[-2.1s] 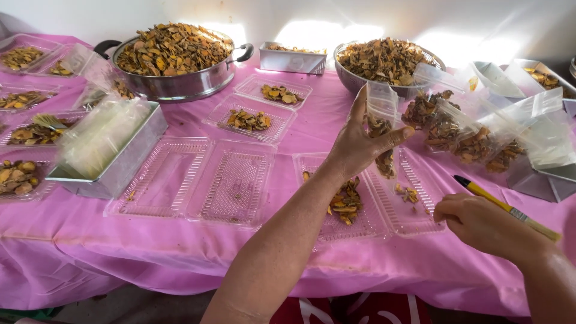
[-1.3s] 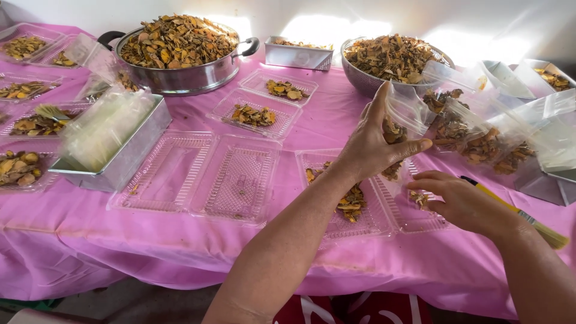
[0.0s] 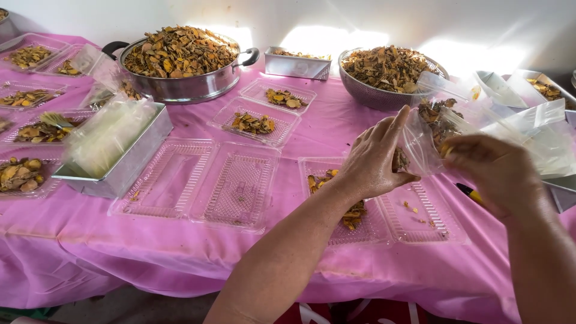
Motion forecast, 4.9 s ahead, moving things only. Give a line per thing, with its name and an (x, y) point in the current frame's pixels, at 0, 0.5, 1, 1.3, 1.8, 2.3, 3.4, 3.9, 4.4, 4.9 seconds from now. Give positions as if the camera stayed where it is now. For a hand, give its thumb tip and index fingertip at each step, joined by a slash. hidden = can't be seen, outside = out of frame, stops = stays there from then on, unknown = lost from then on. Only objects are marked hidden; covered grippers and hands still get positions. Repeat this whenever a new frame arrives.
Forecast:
clear zip bag of dried slices: (414, 149) (415, 157) (409, 146) (405, 143) (404, 143) (406, 145) (417, 154) (414, 149) (427, 135) (431, 142)
left hand: (422, 184)/(402, 107) (413, 182)/(410, 117) (422, 178)/(403, 106) (418, 173)/(396, 102) (419, 173)/(395, 101) (420, 175)/(398, 103) (421, 186)/(409, 114) (424, 181)/(406, 108) (405, 157)/(401, 126) (412, 145)/(404, 124)
right hand: (445, 165)/(447, 146) (432, 149)/(424, 131) (467, 137)/(456, 118) (417, 216)/(399, 206) (431, 227)/(414, 218) (443, 221)/(441, 233) (437, 142)/(425, 134) (430, 170)/(424, 163) (462, 127)/(464, 128) (468, 130)/(465, 133)

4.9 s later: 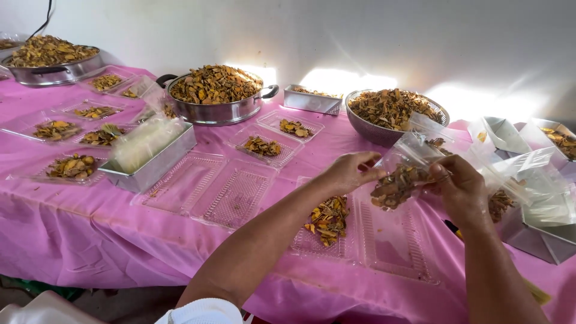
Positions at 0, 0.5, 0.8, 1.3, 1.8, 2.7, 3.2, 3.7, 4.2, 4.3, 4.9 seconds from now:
clear zip bag of dried slices: (402, 175) (398, 176) (392, 186) (397, 175) (422, 185) (401, 187) (404, 186) (398, 182) (390, 178) (391, 179) (408, 169)
left hand: (382, 175)/(381, 157) (393, 163)/(394, 161) (388, 164)/(391, 159) (388, 154)/(392, 151) (405, 169)/(406, 165) (395, 169)/(395, 165) (401, 175)/(400, 167) (395, 165)/(396, 163) (385, 158)/(390, 156) (384, 159)/(390, 156) (379, 183)/(379, 177)
right hand: (436, 167)/(434, 169) (424, 171)/(423, 176) (414, 179)/(414, 184) (428, 166)/(421, 154) (459, 155)/(456, 134) (414, 178)/(411, 166) (415, 173)/(419, 168) (420, 172)/(411, 168) (421, 169)/(405, 167) (421, 169)/(407, 169) (430, 166)/(427, 163)

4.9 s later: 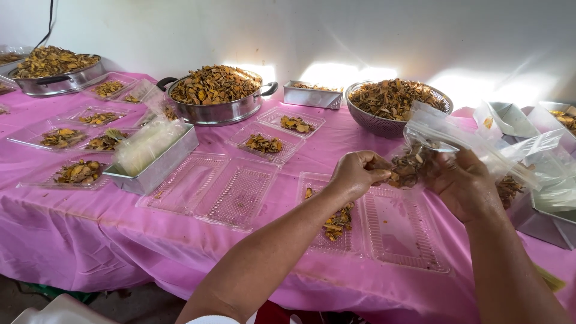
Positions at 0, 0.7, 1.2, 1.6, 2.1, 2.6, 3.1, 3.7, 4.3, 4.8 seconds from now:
clear zip bag of dried slices: (419, 157) (414, 161) (396, 145) (372, 148) (409, 157) (393, 160) (407, 189) (394, 189) (387, 174) (377, 168)
left hand: (389, 174)/(389, 167) (386, 158)/(387, 157) (406, 159)/(365, 137) (396, 134)/(355, 132) (432, 196)/(398, 114) (418, 195)/(400, 128) (404, 211)/(423, 148) (380, 196)/(414, 150) (399, 209)/(397, 129) (392, 206)/(379, 119)
right hand: (442, 154)/(439, 151) (429, 164)/(418, 166) (419, 166)/(417, 155) (422, 160)/(408, 158) (418, 172)/(404, 165) (431, 163)/(436, 153) (414, 173)/(402, 167) (406, 171)/(403, 163) (419, 171)/(421, 168) (417, 174)/(417, 168)

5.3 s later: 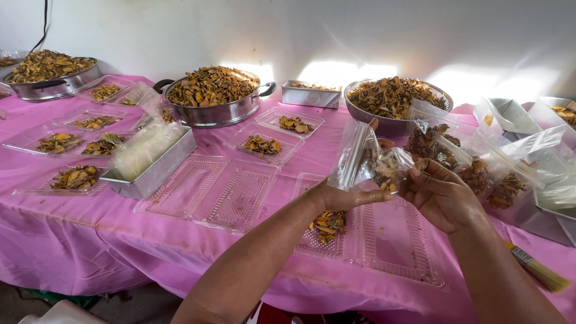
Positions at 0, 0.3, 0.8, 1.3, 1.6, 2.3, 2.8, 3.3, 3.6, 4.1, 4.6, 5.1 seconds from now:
clear zip bag of dried slices: (372, 162) (371, 156) (376, 151) (378, 153) (379, 156) (372, 162) (380, 171) (381, 167) (385, 173) (415, 147) (424, 149) (420, 152)
left hand: (390, 197)/(395, 147) (385, 186)/(394, 174) (383, 176)/(392, 172) (385, 178)/(394, 173) (382, 178)/(394, 173) (391, 199)/(389, 179) (399, 222)/(412, 178) (389, 203)/(395, 182) (382, 209)/(391, 186) (360, 198)/(369, 172) (330, 207)/(346, 189) (321, 215)/(329, 222)
right hand: (414, 174)/(415, 167) (416, 174)/(416, 166) (420, 171)/(423, 164) (420, 168)/(425, 166) (420, 170)/(428, 167) (411, 173)/(412, 173) (404, 174)/(403, 171) (411, 171)/(410, 162) (409, 177)/(409, 160) (435, 169)/(437, 165) (434, 170)/(435, 167) (448, 162)/(448, 157)

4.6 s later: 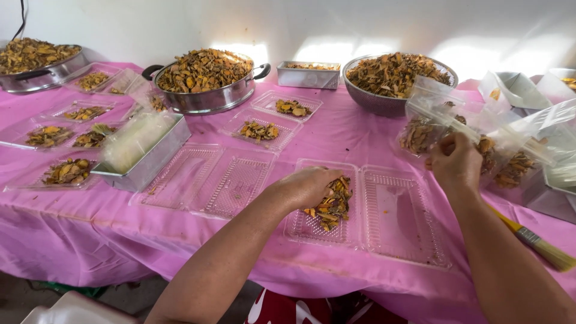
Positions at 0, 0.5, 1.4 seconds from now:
left hand: (329, 192)/(345, 173) (319, 200)/(328, 207) (334, 195)/(343, 198)
right hand: (436, 150)/(437, 147) (451, 141)/(450, 135) (405, 182)/(402, 179)

